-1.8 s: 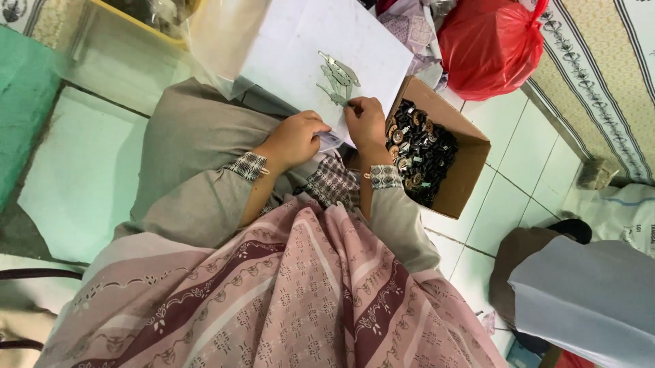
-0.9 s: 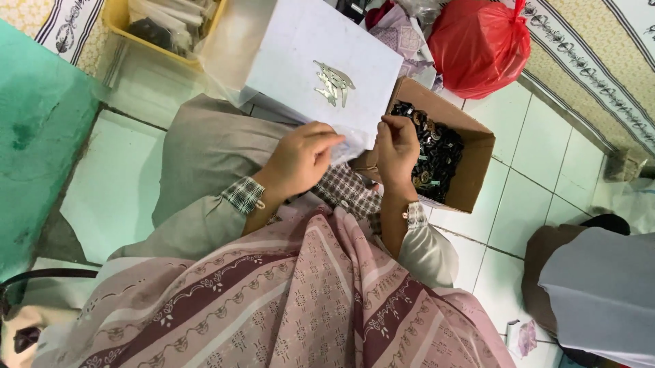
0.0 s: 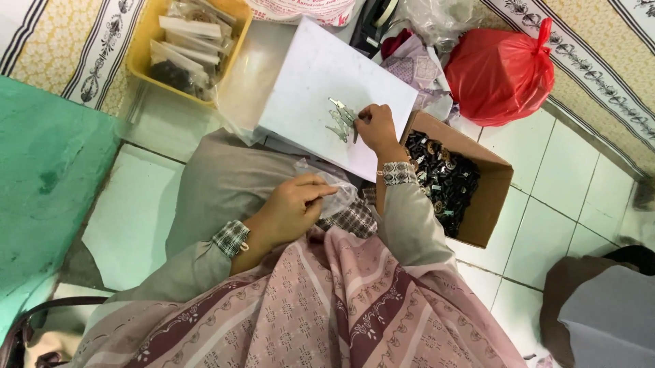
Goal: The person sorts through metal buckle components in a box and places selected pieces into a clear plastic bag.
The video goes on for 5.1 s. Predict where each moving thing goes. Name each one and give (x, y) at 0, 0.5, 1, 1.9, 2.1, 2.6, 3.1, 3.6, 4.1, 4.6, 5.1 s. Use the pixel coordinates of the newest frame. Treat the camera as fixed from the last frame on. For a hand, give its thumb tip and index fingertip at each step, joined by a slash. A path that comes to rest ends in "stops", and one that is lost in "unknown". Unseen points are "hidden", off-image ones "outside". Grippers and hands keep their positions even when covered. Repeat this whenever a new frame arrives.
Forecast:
clear plastic bag: (336, 192) (347, 189) (348, 184) (331, 200) (325, 195) (327, 196) (344, 196) (339, 202) (348, 201) (332, 195) (327, 182)
silver metal buckle piece: (354, 119) (372, 117) (353, 196) hidden hidden hidden hidden hidden hidden hidden hidden
silver metal buckle piece: hidden hidden hidden hidden (354, 124) (351, 126) (366, 209) hidden hidden hidden hidden
left hand: (319, 199)/(335, 192) (330, 193)/(348, 185) (337, 194)/(353, 185) (312, 202)/(329, 194) (307, 200)/(324, 192) (309, 202)/(326, 192) (328, 199)/(345, 190) (324, 199)/(339, 190) (325, 191)/(349, 187) (311, 205)/(329, 199) (307, 189)/(324, 183)
right hand: (357, 122)/(362, 116) (380, 128)/(382, 126) (372, 202)/(361, 196) (353, 128)/(362, 117) (348, 128)/(358, 119) (354, 136)/(357, 135) (382, 205)/(375, 210) (337, 217)/(340, 208) (343, 223)/(343, 216) (356, 129)/(360, 126) (354, 127)/(358, 127)

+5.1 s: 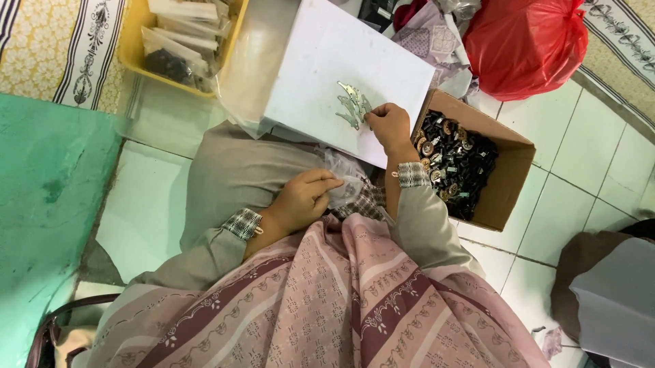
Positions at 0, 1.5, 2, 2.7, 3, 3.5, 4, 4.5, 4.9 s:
clear plastic bag: (345, 180) (357, 199) (355, 208) (344, 207) (344, 204) (363, 219) (395, 245) (364, 246) (341, 225)
silver metal buckle piece: (365, 112) (368, 204) hidden hidden hidden hidden hidden hidden hidden
left hand: (325, 188)/(341, 182) (341, 196)/(360, 191) (337, 200)/(360, 195) (314, 221)/(333, 213) (317, 215)/(337, 206) (344, 225)/(364, 221) (373, 240)/(403, 239) (343, 247)/(366, 243) (317, 240)/(338, 236)
right hand: (369, 117)/(373, 116) (378, 210)/(364, 209) (410, 179)/(409, 174) (347, 127)/(354, 119) (356, 135)/(361, 132) (375, 240)/(372, 238) (403, 261)/(400, 253) (374, 144)/(374, 139) (357, 110)/(367, 104)

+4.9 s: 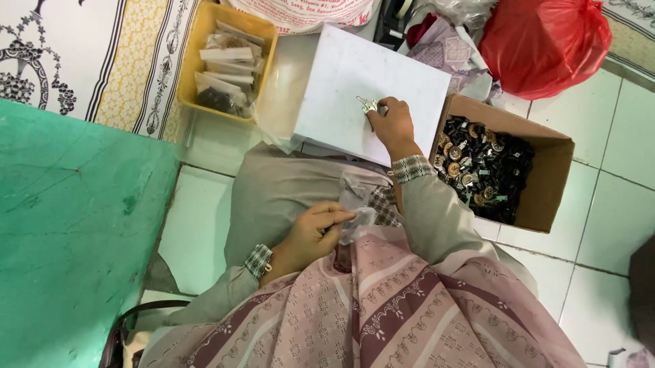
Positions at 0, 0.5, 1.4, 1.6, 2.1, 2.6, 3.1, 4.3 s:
clear plastic bag: (357, 206) (365, 201) (405, 183) (409, 173) (396, 206) (390, 203) (387, 188) (379, 192)
left hand: (337, 223)/(355, 216) (346, 217)/(364, 207) (383, 181)/(412, 175) (385, 172)/(415, 165) (375, 209)/(396, 203) (371, 204)/(389, 196) (373, 183)/(392, 175) (356, 194)/(376, 186)
right hand: (371, 113)/(381, 107) (375, 120)/(377, 117) (424, 174)/(419, 167) (427, 145)/(425, 140) (379, 122)/(385, 118) (388, 129)/(388, 125) (416, 184)/(412, 186) (374, 125)/(377, 120)

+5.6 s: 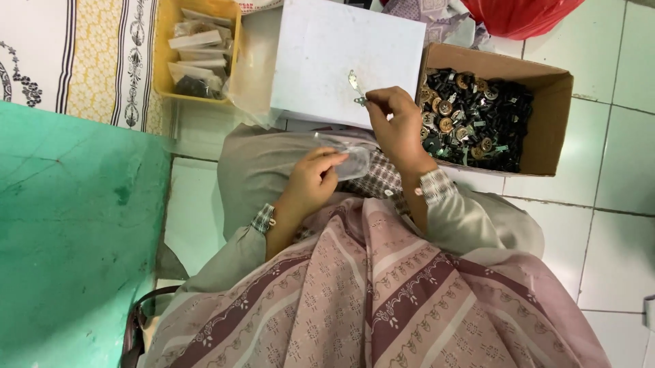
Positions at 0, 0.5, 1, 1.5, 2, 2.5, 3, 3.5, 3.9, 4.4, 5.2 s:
clear plastic bag: (350, 162) (348, 163) (342, 178) (341, 189) (350, 171) (342, 172) (354, 193) (380, 180) (367, 206) (387, 192) (374, 163)
silver metal buckle piece: (360, 100) (355, 148) hidden hidden hidden hidden hidden hidden hidden hidden hidden
silver metal buckle piece: (354, 81) (354, 81) (354, 81) (356, 85) (365, 104) hidden hidden hidden hidden hidden hidden
left hand: (332, 168)/(349, 154) (330, 166)/(347, 151) (319, 185)/(338, 170) (320, 203)/(339, 190) (330, 177)/(348, 163) (330, 165)/(348, 151) (329, 190)/(355, 181) (358, 191)/(359, 184) (376, 206)/(371, 195) (372, 204)/(363, 199) (361, 191)/(361, 184)
right hand: (368, 106)/(367, 99) (363, 149)/(359, 142) (367, 112)/(367, 107) (360, 97)/(364, 96) (379, 114)/(378, 107) (357, 177)/(355, 164) (377, 185)/(375, 183) (505, 210)/(525, 215) (387, 217)/(384, 217) (413, 184)/(426, 163) (421, 181)/(428, 130)

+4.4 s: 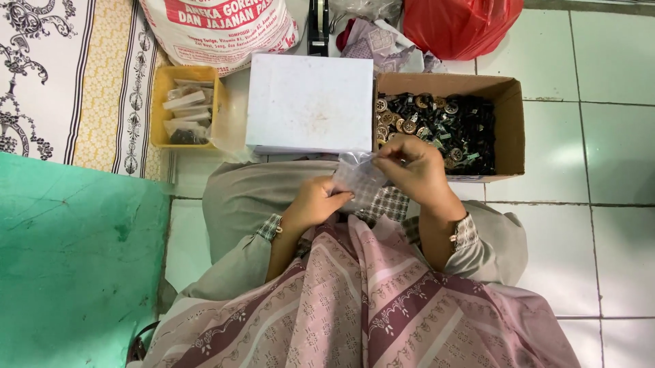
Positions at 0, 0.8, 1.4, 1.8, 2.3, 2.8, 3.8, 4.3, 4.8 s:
clear plastic bag: (359, 181) (350, 163) (344, 169) (347, 85) (327, 108) (332, 119) stops
left hand: (351, 198)/(343, 195) (342, 190)/(341, 184) (340, 172)/(339, 181) (336, 74)/(338, 68) (313, 135)/(314, 135) (319, 158)/(316, 161) (327, 169)/(326, 155) (330, 156)/(323, 161) (325, 154)/(319, 156)
right hand: (377, 167)/(383, 146) (382, 162)/(384, 122) (371, 150)/(367, 148) (375, 66)/(375, 65) (348, 143)/(345, 139) (350, 153)/(349, 157) (351, 160)/(353, 154) (346, 169)/(344, 155) (349, 158)/(345, 153)

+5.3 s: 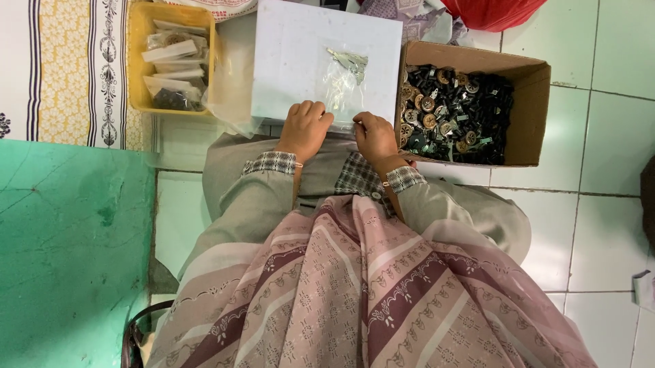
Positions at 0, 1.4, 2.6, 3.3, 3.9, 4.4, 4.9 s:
clear plastic bag: (344, 85) (344, 93) (342, 94) (337, 102) stops
left hand: (328, 121)/(327, 120) (330, 129)/(326, 123) (324, 114)/(324, 116) (323, 114)/(324, 113) (331, 112)/(331, 113) (345, 146)/(342, 113) (345, 149)/(340, 114)
right hand: (356, 127)/(356, 120) (357, 126)/(356, 119) (351, 118)/(351, 115) (353, 123)/(351, 113) (354, 119)/(352, 110) (350, 120)/(349, 112) (347, 122)/(350, 106)

